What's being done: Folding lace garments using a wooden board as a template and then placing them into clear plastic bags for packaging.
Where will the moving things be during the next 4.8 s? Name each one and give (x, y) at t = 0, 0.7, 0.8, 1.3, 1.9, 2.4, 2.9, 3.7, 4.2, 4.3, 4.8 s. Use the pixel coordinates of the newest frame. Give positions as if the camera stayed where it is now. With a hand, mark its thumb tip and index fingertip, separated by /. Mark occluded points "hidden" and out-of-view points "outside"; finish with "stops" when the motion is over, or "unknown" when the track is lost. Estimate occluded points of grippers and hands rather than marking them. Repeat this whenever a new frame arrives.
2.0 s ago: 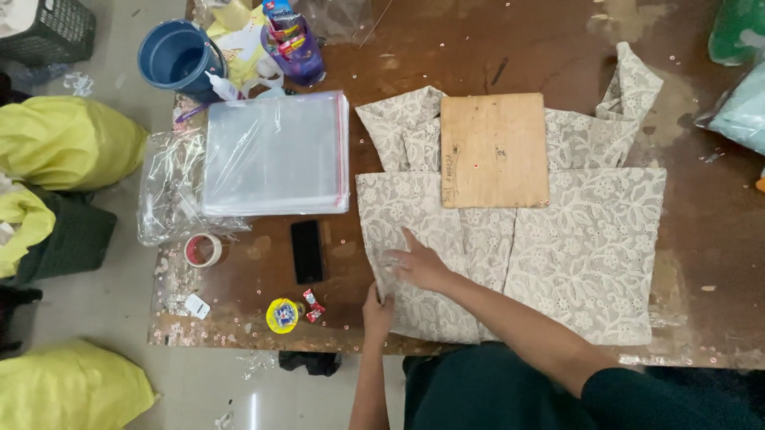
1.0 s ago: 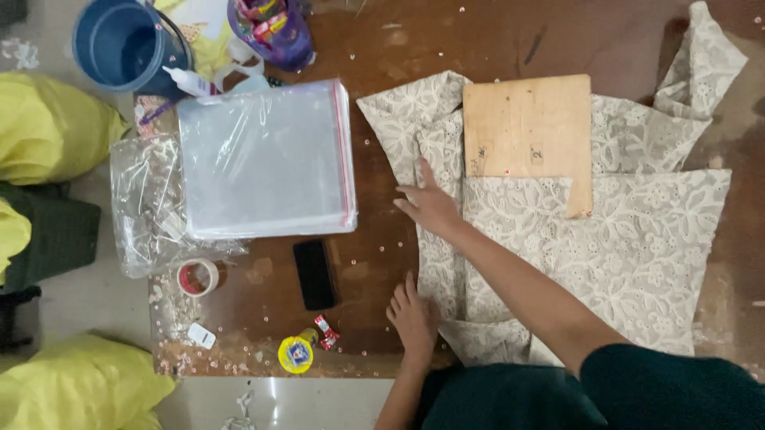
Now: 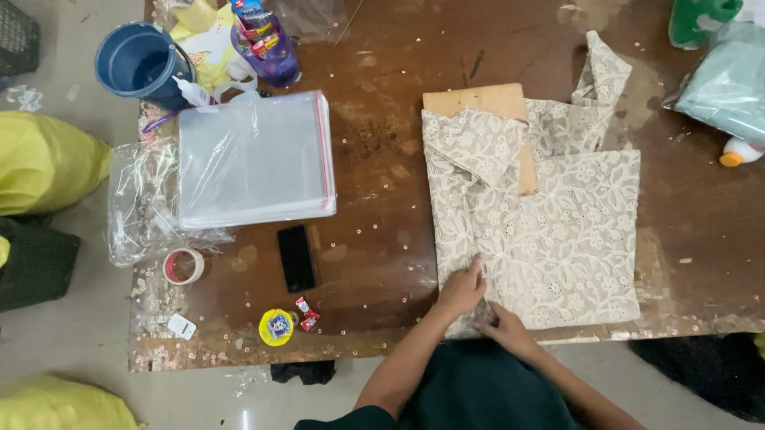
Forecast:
beige lace garment: (533, 215) (546, 218) (548, 218) (553, 207) (561, 223) (548, 217) (550, 221) (542, 214) stops
left hand: (484, 283)/(479, 258) (474, 333)/(473, 320) (486, 326)/(479, 309) (501, 328)/(509, 303) (512, 323)/(517, 305) (515, 325)/(521, 308) (519, 346)/(511, 315) (464, 164)/(455, 144) (485, 216)/(485, 191) (493, 219)/(496, 196) (621, 282)/(629, 272)
right hand: (478, 322)/(484, 300) (515, 275)/(510, 271) (510, 231)/(504, 228) (614, 166)/(624, 161) (668, 188)/(667, 166) (663, 185)/(650, 161) (518, 317)/(499, 301) (512, 304)/(495, 289) (527, 300)/(517, 285) (550, 289)/(547, 273) (623, 201)/(637, 191)

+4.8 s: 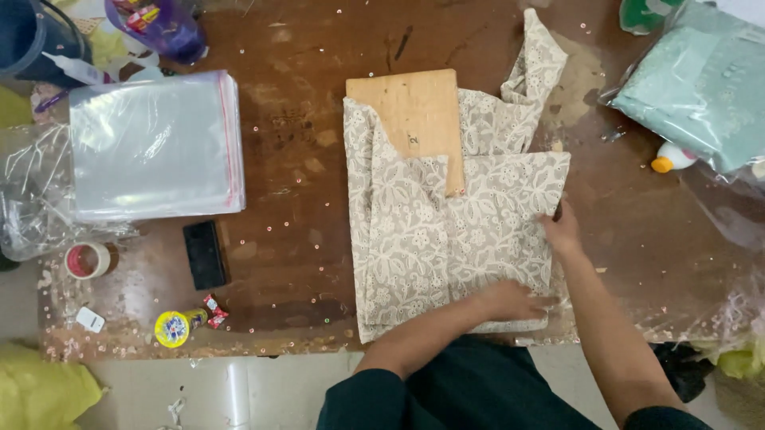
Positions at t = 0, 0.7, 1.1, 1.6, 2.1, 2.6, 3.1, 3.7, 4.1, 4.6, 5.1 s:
beige lace garment: (454, 221) (415, 212) (428, 207) (407, 210) (392, 221) (398, 240) (399, 261) (399, 222) (384, 225) (371, 228) (384, 225)
left hand: (521, 297)/(532, 287) (398, 314)/(403, 307) (458, 282)/(454, 258) (446, 305)/(445, 298) (412, 329)/(412, 308) (407, 356)/(414, 328) (403, 356)/(410, 342) (434, 221)/(429, 195) (288, 217)/(286, 208) (264, 206)/(268, 199) (278, 247)/(241, 226)
right hand: (536, 211)/(555, 199) (369, 244)/(378, 229) (520, 197)/(526, 193) (437, 136)/(458, 123) (380, 260)/(375, 244) (420, 353)/(426, 326) (413, 373)/(422, 342) (406, 360)/(424, 325) (400, 355)/(422, 320) (405, 354)/(420, 319) (445, 273)/(455, 251)

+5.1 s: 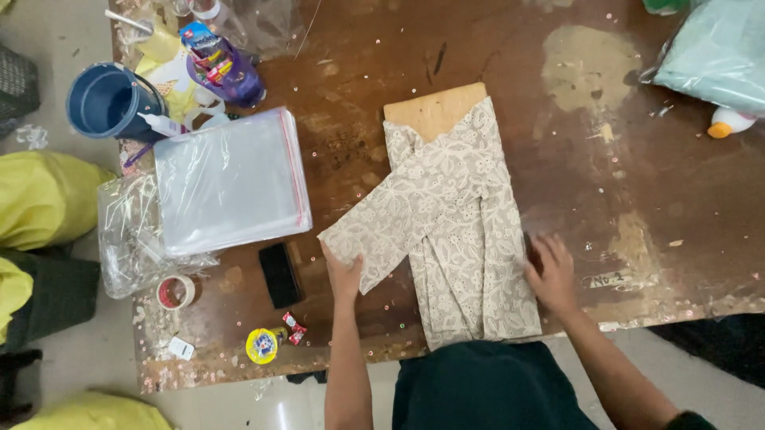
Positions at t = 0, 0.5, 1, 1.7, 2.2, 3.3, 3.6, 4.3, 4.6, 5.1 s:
beige lace garment: (454, 225) (441, 208) (443, 199) (447, 215) (440, 213) (430, 183) (462, 231) (462, 238) (458, 242) (461, 235)
wooden folding board: (436, 115) (436, 115) (436, 115) (436, 115) (436, 115) (410, 129) (491, 282) (493, 285) (490, 289) (497, 287)
left hand: (358, 256)/(321, 241) (370, 203)/(355, 174) (517, 181)/(525, 164) (392, 253)/(388, 230) (403, 276)/(424, 258) (372, 194)/(364, 188) (403, 281)/(406, 268) (439, 284)/(427, 278) (429, 288)/(419, 278) (436, 284)/(407, 278)
right hand: (521, 264)/(529, 240) (423, 234)/(419, 203) (436, 216)/(437, 201) (511, 237)/(508, 221) (494, 236)/(470, 224) (465, 166)/(474, 149) (509, 202)/(498, 194) (527, 237)/(526, 237) (524, 244)/(526, 234) (524, 296)/(519, 295)

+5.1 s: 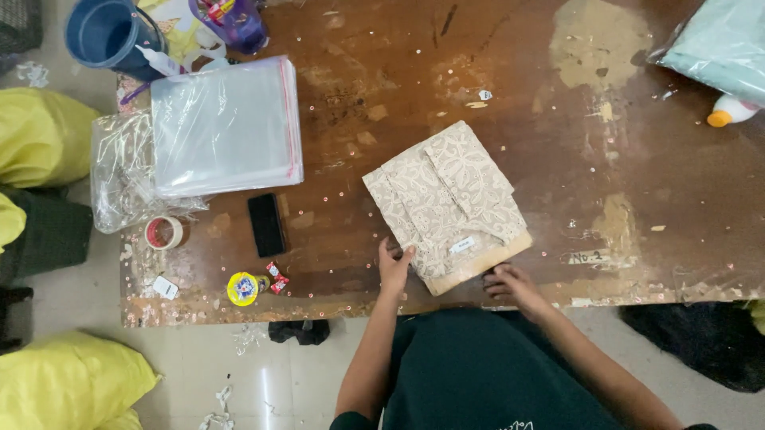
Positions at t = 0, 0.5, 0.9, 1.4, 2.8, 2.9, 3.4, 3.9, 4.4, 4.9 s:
beige lace garment: (446, 201) (456, 187) (449, 199) (446, 236) (413, 193) (415, 195) (525, 238) (547, 253) (511, 266) (472, 220)
wooden folding board: (476, 257) (586, 271) (612, 171) (606, 164) stops
clear plastic bag: hidden hidden hidden hidden (208, 120) (229, 118) (391, 217) (393, 208) (431, 202) (457, 201)
left hand: (415, 245)/(388, 239) (436, 240)/(424, 237) (420, 248)/(407, 243) (416, 272)/(392, 257) (266, 144)/(266, 145) (292, 150)/(290, 151) (435, 268)/(430, 263) (458, 223)/(456, 201) (467, 238)/(486, 235) (531, 300)/(546, 291)
right hand: (499, 263)/(496, 263) (639, 304)/(641, 305) (578, 205)/(598, 189) (474, 216)/(480, 196) (398, 191)/(429, 183) (399, 192)/(430, 184) (512, 231)/(537, 232) (542, 255)/(559, 249) (510, 279)/(516, 260) (480, 258)/(493, 238)

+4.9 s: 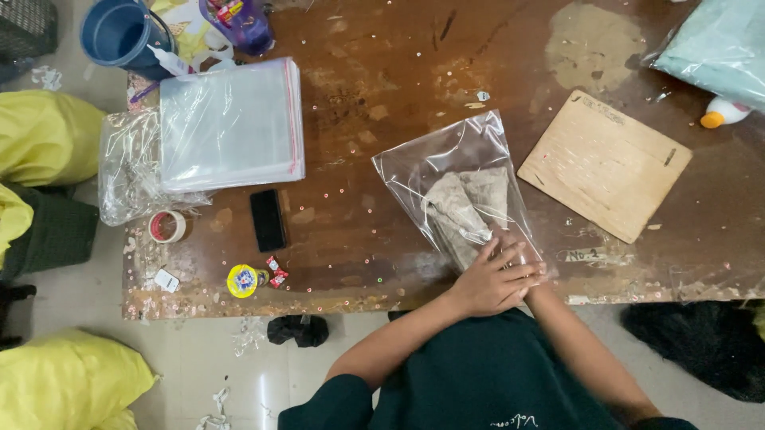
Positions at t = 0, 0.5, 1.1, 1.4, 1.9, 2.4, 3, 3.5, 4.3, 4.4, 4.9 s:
beige lace garment: (472, 217) (464, 194) (467, 208) (473, 218) (477, 220) (471, 222) (460, 190) (436, 131) (447, 173) stops
clear plastic bag: (457, 197) (466, 201) (467, 210) (471, 214) (476, 215) (470, 218) (460, 189) (436, 130) (449, 177) stops
left hand: (530, 292)/(544, 283) (533, 310)/(550, 301) (518, 277)/(534, 259) (462, 217)/(455, 191) (454, 215)/(455, 193) (453, 259)/(425, 247) (504, 236)/(503, 228) (403, 209)/(396, 176) (417, 261)/(415, 252) (417, 263)/(416, 251) (409, 245)/(415, 250)
right hand: (479, 254)/(493, 235) (454, 225)/(473, 191) (466, 193)/(490, 166) (452, 281)/(456, 248) (462, 282)/(464, 252) (490, 284)/(508, 249) (487, 237)/(468, 246) (476, 212)/(489, 192) (428, 267)/(421, 259) (423, 268)/(420, 262) (453, 264)/(457, 263)

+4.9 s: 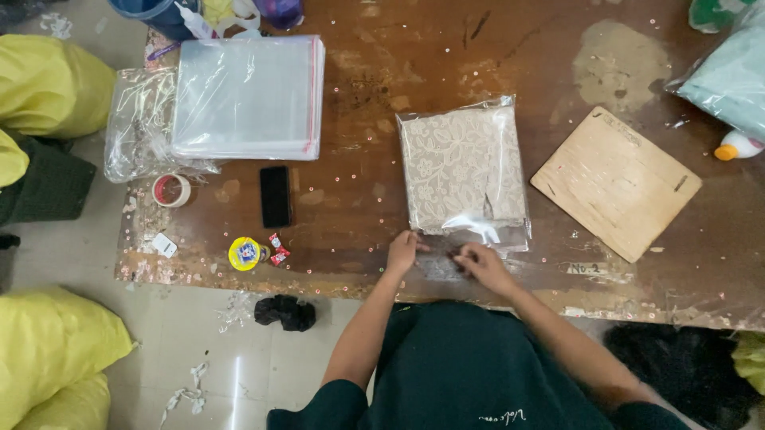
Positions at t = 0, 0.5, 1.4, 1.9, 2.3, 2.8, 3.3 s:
beige lace garment: (461, 167) (461, 167) (461, 167) (470, 180) (470, 180) (473, 165) (520, 198)
clear plastic bag: (463, 173) (467, 177) (468, 175) (472, 178) (471, 177) (473, 163) (521, 197)
left hand: (416, 237)/(422, 243) (411, 237)/(413, 246) (418, 243)/(413, 244) (427, 229)/(423, 218) (441, 253)/(448, 230) (432, 221)/(436, 199) (474, 236)/(481, 217)
right hand: (461, 259)/(464, 260) (703, 283)/(729, 271) (531, 230)/(534, 234) (526, 229)/(525, 218) (498, 253)/(506, 223) (483, 242)/(502, 223) (461, 274)/(459, 269)

